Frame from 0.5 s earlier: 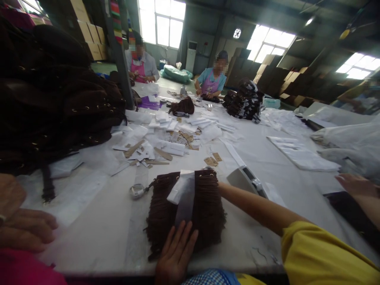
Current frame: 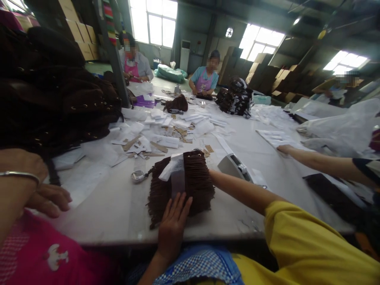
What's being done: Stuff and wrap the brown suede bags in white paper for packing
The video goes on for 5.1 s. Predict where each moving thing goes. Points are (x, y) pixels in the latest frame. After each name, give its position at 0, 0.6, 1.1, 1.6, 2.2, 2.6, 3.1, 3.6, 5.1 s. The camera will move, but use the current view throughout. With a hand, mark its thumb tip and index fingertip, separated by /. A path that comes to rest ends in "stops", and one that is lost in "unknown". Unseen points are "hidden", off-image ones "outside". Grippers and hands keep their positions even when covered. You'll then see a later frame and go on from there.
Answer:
brown fringed suede bag: (181, 187) (174, 173) (179, 182) (177, 178) (179, 177) (181, 175) (181, 176) (182, 181) (183, 183)
long white paper strip: (176, 174) (174, 165) (182, 174) (182, 173) (187, 169) (182, 174) (186, 183) (187, 192) (194, 215)
left hand: (181, 214)/(190, 199) (179, 192)/(182, 174) (184, 202)/(189, 187) (187, 197)/(190, 190) (176, 168)/(179, 162) (171, 177)/(177, 175) (188, 192)/(189, 183) (185, 209)/(191, 195) (186, 208)/(191, 197)

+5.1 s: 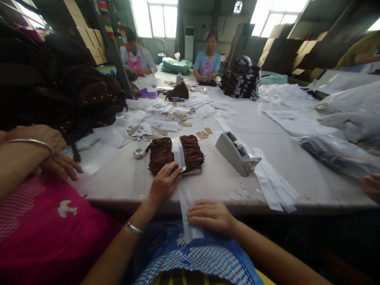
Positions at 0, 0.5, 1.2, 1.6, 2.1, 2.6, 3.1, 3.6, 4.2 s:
long white paper strip: (183, 178) (178, 156) (178, 159) (178, 158) (180, 158) (178, 155) (178, 156) (178, 155) (178, 158)
left hand: (179, 176)/(183, 167) (177, 179)/(180, 173) (177, 167)/(175, 162) (178, 165)/(180, 162) (178, 167)/(183, 156) (179, 166)/(183, 155) (180, 166)/(183, 155) (178, 167)/(184, 154) (177, 169)/(185, 156)
right hand: (198, 224)/(189, 222) (181, 146)/(176, 146) (176, 147)/(179, 148) (176, 146)/(178, 144) (202, 132)/(201, 130) (250, 149)/(248, 154) (261, 163)/(258, 166) (216, 152)/(212, 154) (174, 147)/(173, 144)

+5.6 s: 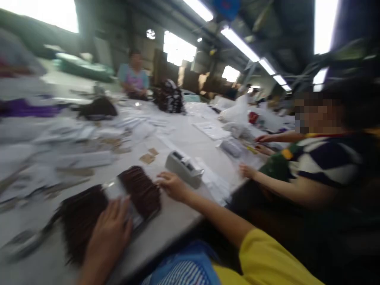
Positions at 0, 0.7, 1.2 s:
right hand: (155, 189)/(150, 187) (131, 214)/(121, 208) (155, 203)/(148, 201)

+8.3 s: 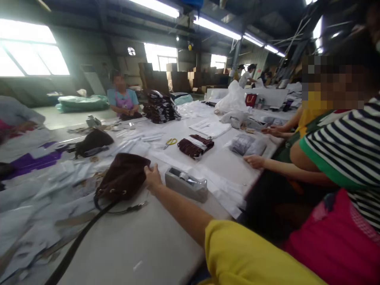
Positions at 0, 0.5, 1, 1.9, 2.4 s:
brown suede bucket bag with strap: hidden (120, 180) (113, 185) (100, 188) (108, 179)

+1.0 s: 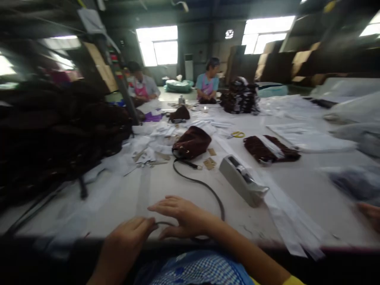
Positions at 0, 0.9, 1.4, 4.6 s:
brown suede bucket bag with strap: (192, 143) (183, 142) (187, 140) (176, 154)
left hand: (152, 231)/(155, 229) (118, 188)/(122, 187) (126, 155)/(123, 156) unknown
right hand: (161, 235)/(148, 209) (160, 199)/(161, 206) (160, 197)/(162, 206) (147, 243)/(144, 251)

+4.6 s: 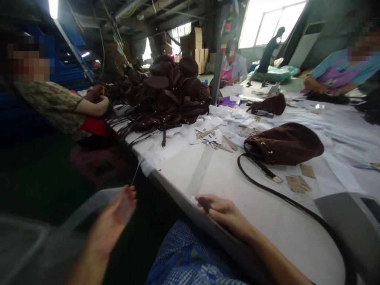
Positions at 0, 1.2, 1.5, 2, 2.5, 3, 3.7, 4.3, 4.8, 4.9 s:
right hand: (208, 212)/(201, 215) (202, 194)/(197, 197) (202, 200)/(197, 206) (200, 203)/(205, 217) (199, 205)/(204, 219) (201, 204)/(197, 210) (207, 196)/(203, 204) (205, 196)/(205, 208) (200, 208)/(195, 213) (200, 207)/(195, 211)

